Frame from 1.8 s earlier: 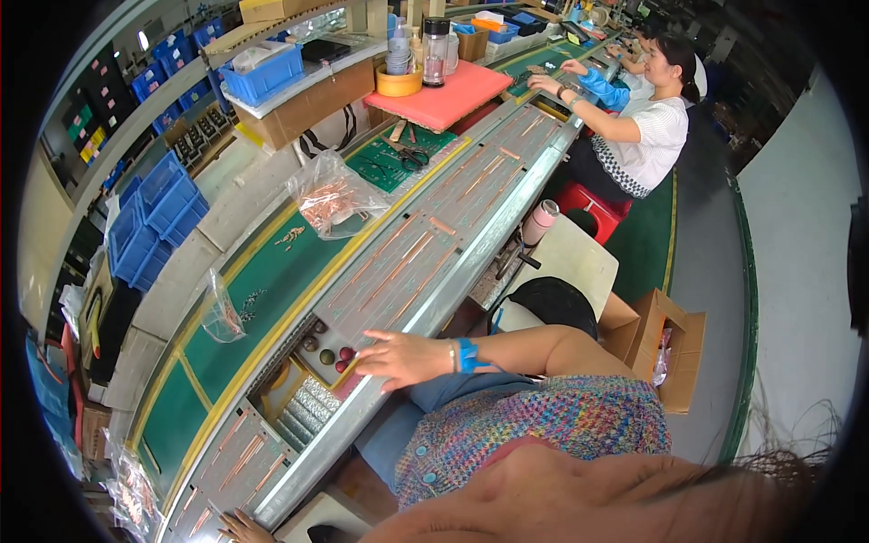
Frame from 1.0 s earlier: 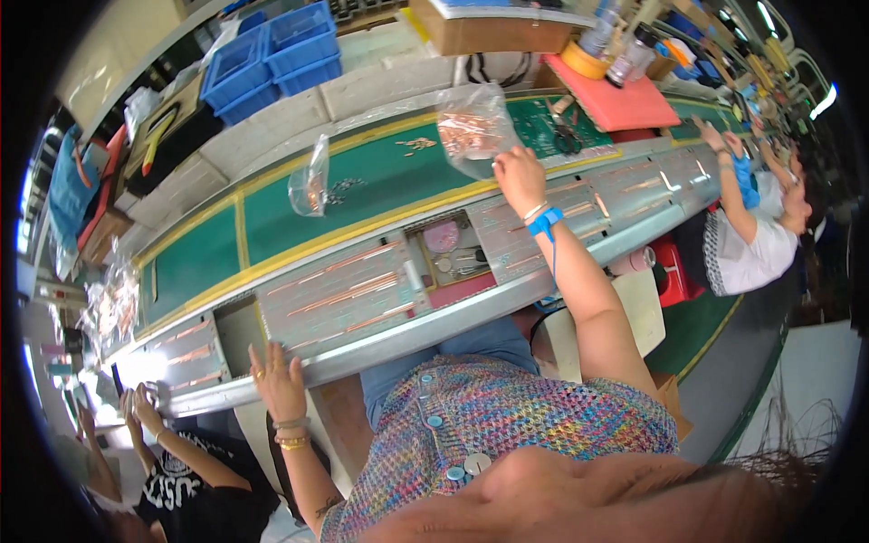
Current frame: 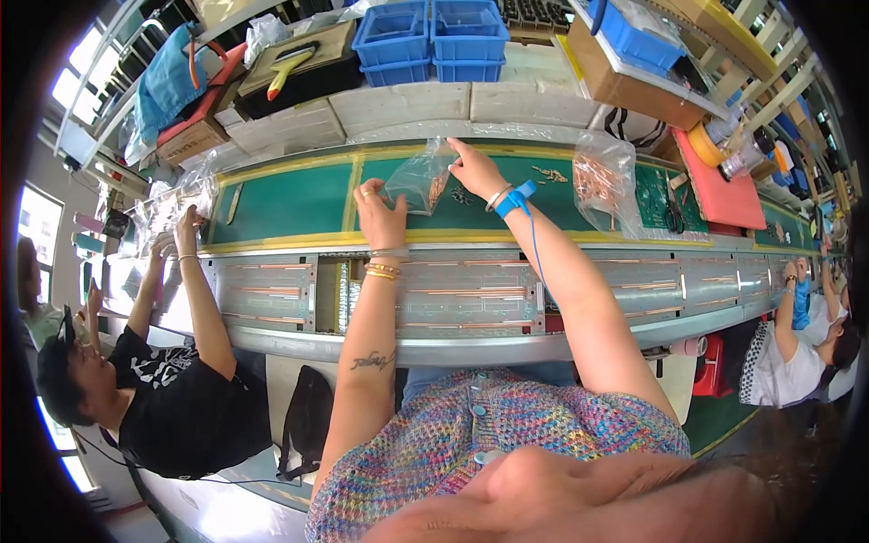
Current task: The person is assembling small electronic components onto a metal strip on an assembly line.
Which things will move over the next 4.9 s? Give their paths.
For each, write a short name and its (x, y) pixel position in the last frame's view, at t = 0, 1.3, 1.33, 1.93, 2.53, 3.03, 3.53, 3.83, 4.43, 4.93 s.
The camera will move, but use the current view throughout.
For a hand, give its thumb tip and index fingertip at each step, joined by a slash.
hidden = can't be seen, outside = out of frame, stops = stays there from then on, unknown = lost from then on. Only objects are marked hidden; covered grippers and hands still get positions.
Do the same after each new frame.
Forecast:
small clear plastic bag: (421, 179) (408, 175) (408, 175) (410, 176) (479, 166) (693, 346) (615, 449) hidden hidden hidden
small bunch of copper strips: (434, 190) hidden hidden (407, 195) (413, 203) (421, 208) (405, 201) (395, 197) (415, 214) (422, 216)
left hand: (398, 192)/(387, 186) (422, 206)/(413, 201) (421, 206)/(412, 202) (411, 200)/(406, 198) (413, 208)/(410, 203) (406, 207)/(408, 199) (371, 184)/(373, 177) (379, 193)/(376, 189) (397, 205)/(389, 203) (391, 261)/(395, 251)
right hand: (448, 168)/(446, 146) (422, 160)/(424, 173) (420, 161)/(422, 173) (436, 150)/(435, 167) (505, 143)/(494, 152) (712, 355)/(708, 345) (607, 460)/(606, 458) (664, 433)/(665, 434) (589, 216)/(600, 217) (607, 219)/(612, 219)

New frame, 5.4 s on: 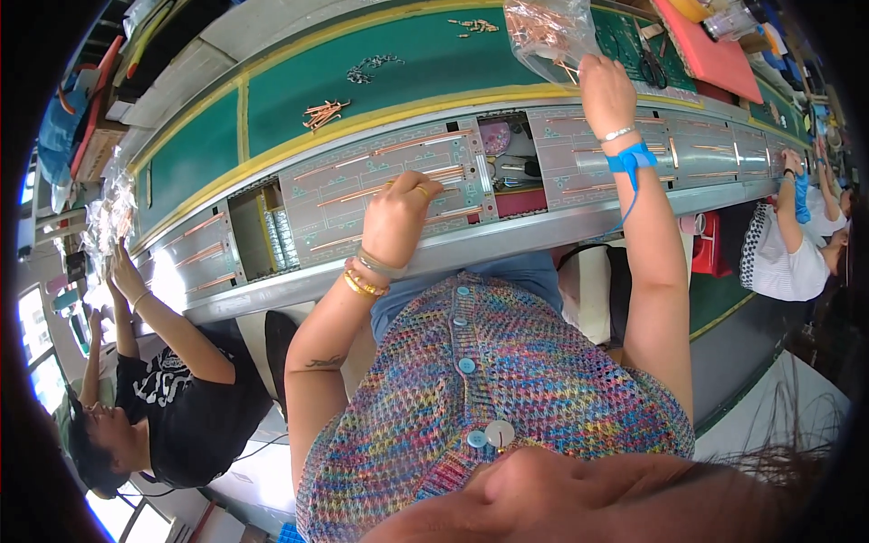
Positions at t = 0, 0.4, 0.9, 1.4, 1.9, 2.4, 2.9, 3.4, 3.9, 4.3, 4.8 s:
grey metal fixture plate: (384, 190) (384, 190) (384, 190) (384, 190) (384, 190) (384, 190) (384, 190) (384, 190) (391, 187) (408, 180) (416, 178)
thin copper strip: hidden hidden (576, 84) (438, 141) hidden hidden hidden hidden hidden hidden hidden
thin copper strip: hidden hidden hidden hidden hidden hidden hidden (522, 75) (307, 204) hidden hidden
left hand: (433, 197)/(439, 189) (439, 191)/(444, 185) (418, 216)/(433, 181) (415, 214)/(434, 183) (428, 174)/(444, 137) (439, 157)/(450, 131) (557, 81)/(543, 74) (507, 80)/(514, 74) (306, 223)/(307, 212) (324, 229)/(325, 218) (372, 249)/(378, 237)
right hand: (585, 73)/(586, 70) (583, 86)/(583, 82) (588, 97)/(585, 89) (469, 149)/(461, 141) (529, 121)/(527, 113) (552, 72)/(564, 77) (604, 109)/(608, 106) (495, 212)/(488, 204) (497, 217)/(480, 204) (574, 85)/(574, 77) (576, 87)/(578, 81)

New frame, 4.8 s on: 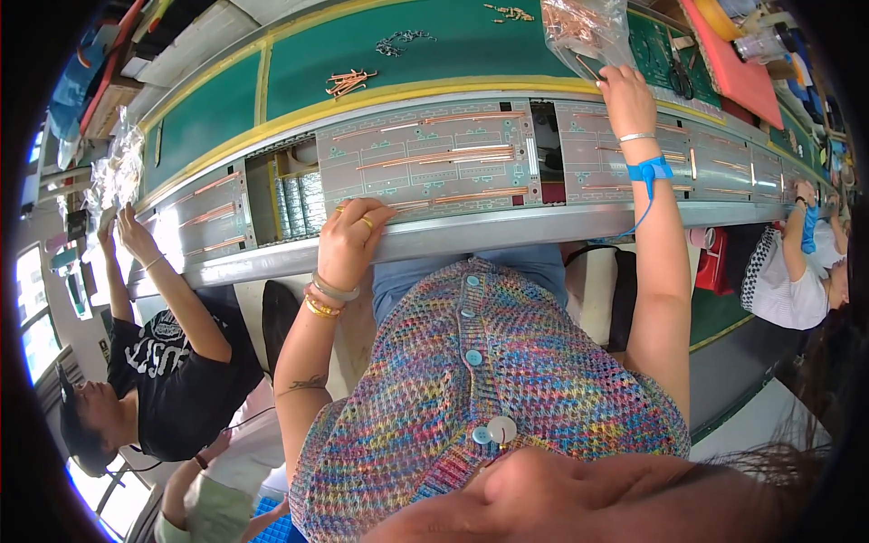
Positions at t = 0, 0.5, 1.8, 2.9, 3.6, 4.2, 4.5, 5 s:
large clear bag of copper strips: (584, 31) (584, 31) (584, 31) (586, 11) (589, 14) (580, 17) (584, 19) (589, 38)
thin copper strip: hidden hidden hidden hidden hidden hidden (596, 76) (539, 139)
left hand: (383, 225)/(391, 214) (391, 225)/(400, 212) (413, 168)/(413, 129) (557, 32)/(559, 14) (544, 39)/(534, 32) (552, 54)/(542, 53) (543, 44)/(537, 46) (473, 136)/(471, 128)
right hand: (604, 86)/(607, 80) (595, 86)/(597, 83) (544, 104)/(542, 96) (596, 50)/(610, 38) outside (584, 71)/(586, 70) (605, 93)/(612, 92) (542, 171)/(546, 168)

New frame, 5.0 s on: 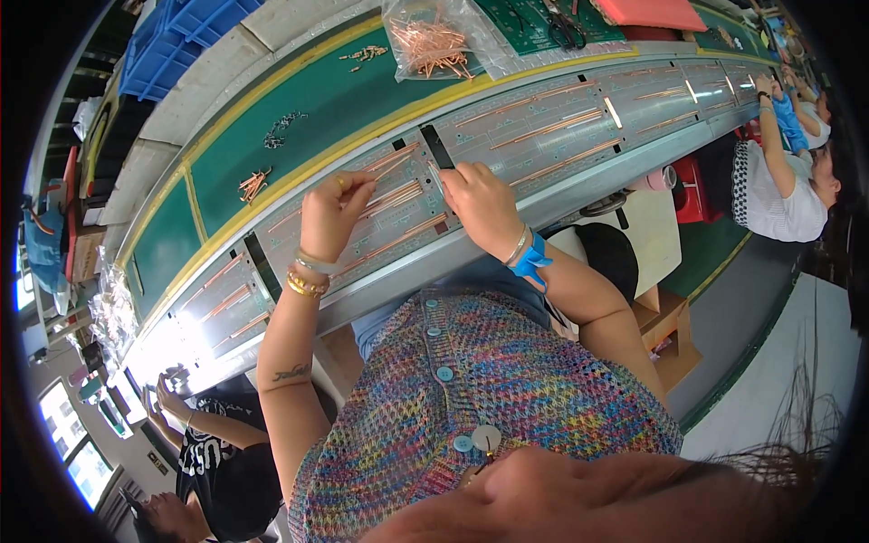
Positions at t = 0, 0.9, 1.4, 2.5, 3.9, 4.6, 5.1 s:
thin copper strip: (434, 163) (491, 200) (476, 187) hidden hidden hidden hidden
left hand: (372, 188)/(370, 181) (448, 200)/(453, 192) (438, 196)/(446, 192) (431, 202)/(441, 169) (393, 207)/(398, 196) (428, 208)/(428, 196) (426, 207)/(425, 197)
right hand: (450, 191)/(452, 188) (510, 218)/(512, 210) (495, 209)/(494, 195) (464, 73)/(468, 70) (474, 190)/(469, 178) (475, 189)/(481, 183) unknown

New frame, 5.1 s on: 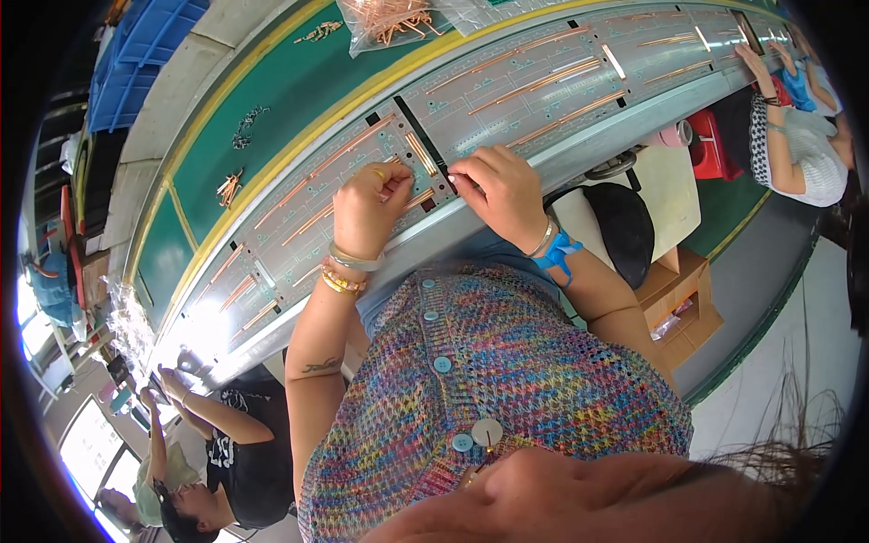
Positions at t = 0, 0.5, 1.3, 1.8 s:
left hand: (410, 183)/(408, 173) (404, 184)/(404, 174) (281, 119)/(279, 117) (382, 141)/(382, 130)

